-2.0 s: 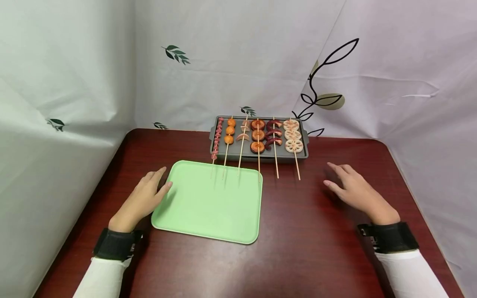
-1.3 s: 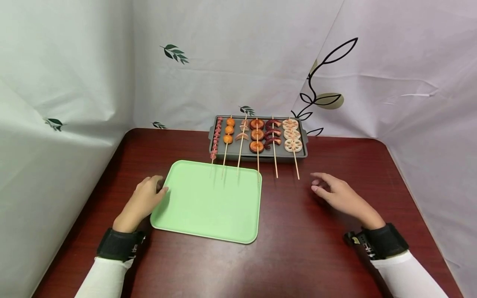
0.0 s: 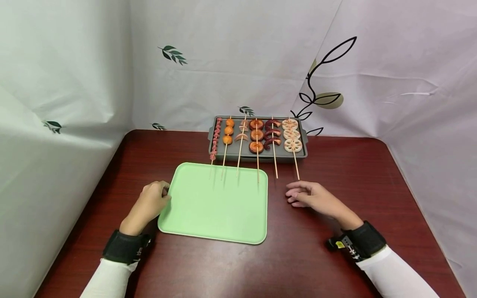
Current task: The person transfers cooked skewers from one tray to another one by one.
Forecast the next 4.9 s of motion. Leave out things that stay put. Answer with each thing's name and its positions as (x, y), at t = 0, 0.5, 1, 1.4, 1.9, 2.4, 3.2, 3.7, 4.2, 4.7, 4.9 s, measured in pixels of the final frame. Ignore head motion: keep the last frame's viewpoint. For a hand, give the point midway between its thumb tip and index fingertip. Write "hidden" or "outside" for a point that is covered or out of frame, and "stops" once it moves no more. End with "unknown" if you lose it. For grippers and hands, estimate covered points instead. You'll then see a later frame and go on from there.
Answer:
light green tray: (216, 203) (225, 202) (233, 202) (236, 201) (241, 202) (249, 202) (253, 202) stops
left hand: (168, 194) (177, 193) (185, 193) (189, 194) (193, 194) (200, 195) (204, 196) stops
right hand: (293, 192) (288, 195) (290, 196) (290, 197) (294, 197) (301, 198) (304, 198) (306, 198) (306, 187) (302, 174) (301, 170)

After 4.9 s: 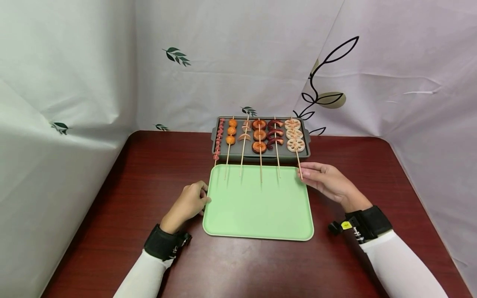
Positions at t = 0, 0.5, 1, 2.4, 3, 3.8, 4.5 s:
lotus root skewer: (296, 145) (296, 144) (296, 145) (298, 151) (302, 159) (301, 174) (302, 190)
right hand: (304, 169) (301, 167) (301, 168) (302, 181) (306, 192) (306, 211) (308, 229)

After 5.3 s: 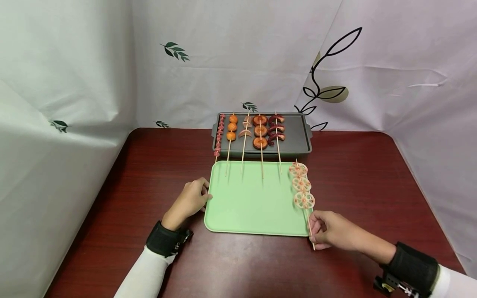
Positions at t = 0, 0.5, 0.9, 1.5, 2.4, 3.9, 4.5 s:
right hand: (313, 240) (310, 239) (310, 238) (312, 225) (305, 179) (283, 162) (283, 162)

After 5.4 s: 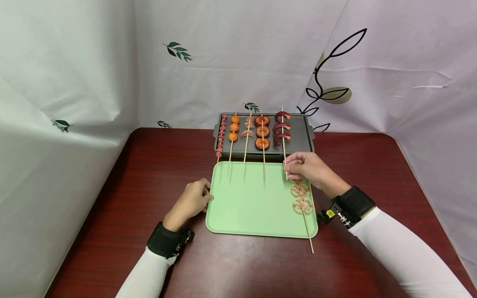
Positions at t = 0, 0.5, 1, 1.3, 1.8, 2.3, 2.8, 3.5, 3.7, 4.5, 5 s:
octopus tentacle skewer: (283, 138) (283, 144) (285, 150) (286, 156) (288, 168) (287, 174) (286, 185) (284, 194) (284, 196) stops
right hand: (287, 166) (287, 176) (291, 184) (293, 193) (295, 205) (295, 214) (294, 227) (294, 235) stops

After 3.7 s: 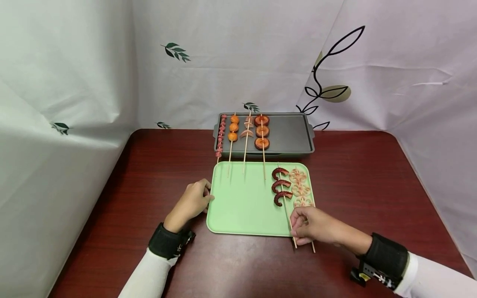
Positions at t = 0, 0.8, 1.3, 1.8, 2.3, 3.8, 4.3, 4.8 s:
right hand: (294, 235) (293, 235) (292, 235) (292, 219) (293, 183) (268, 166) stops

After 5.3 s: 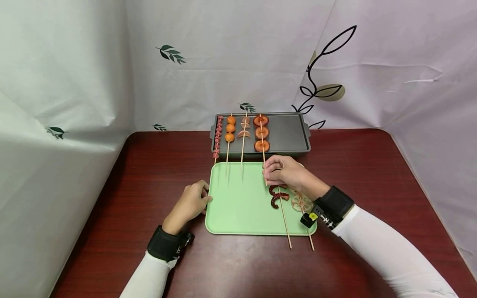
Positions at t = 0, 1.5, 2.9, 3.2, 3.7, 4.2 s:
mushroom skewer: (262, 147) (267, 183) (263, 198) stops
right hand: (266, 172) (276, 222) (268, 234) (268, 235) (267, 233) (271, 229)

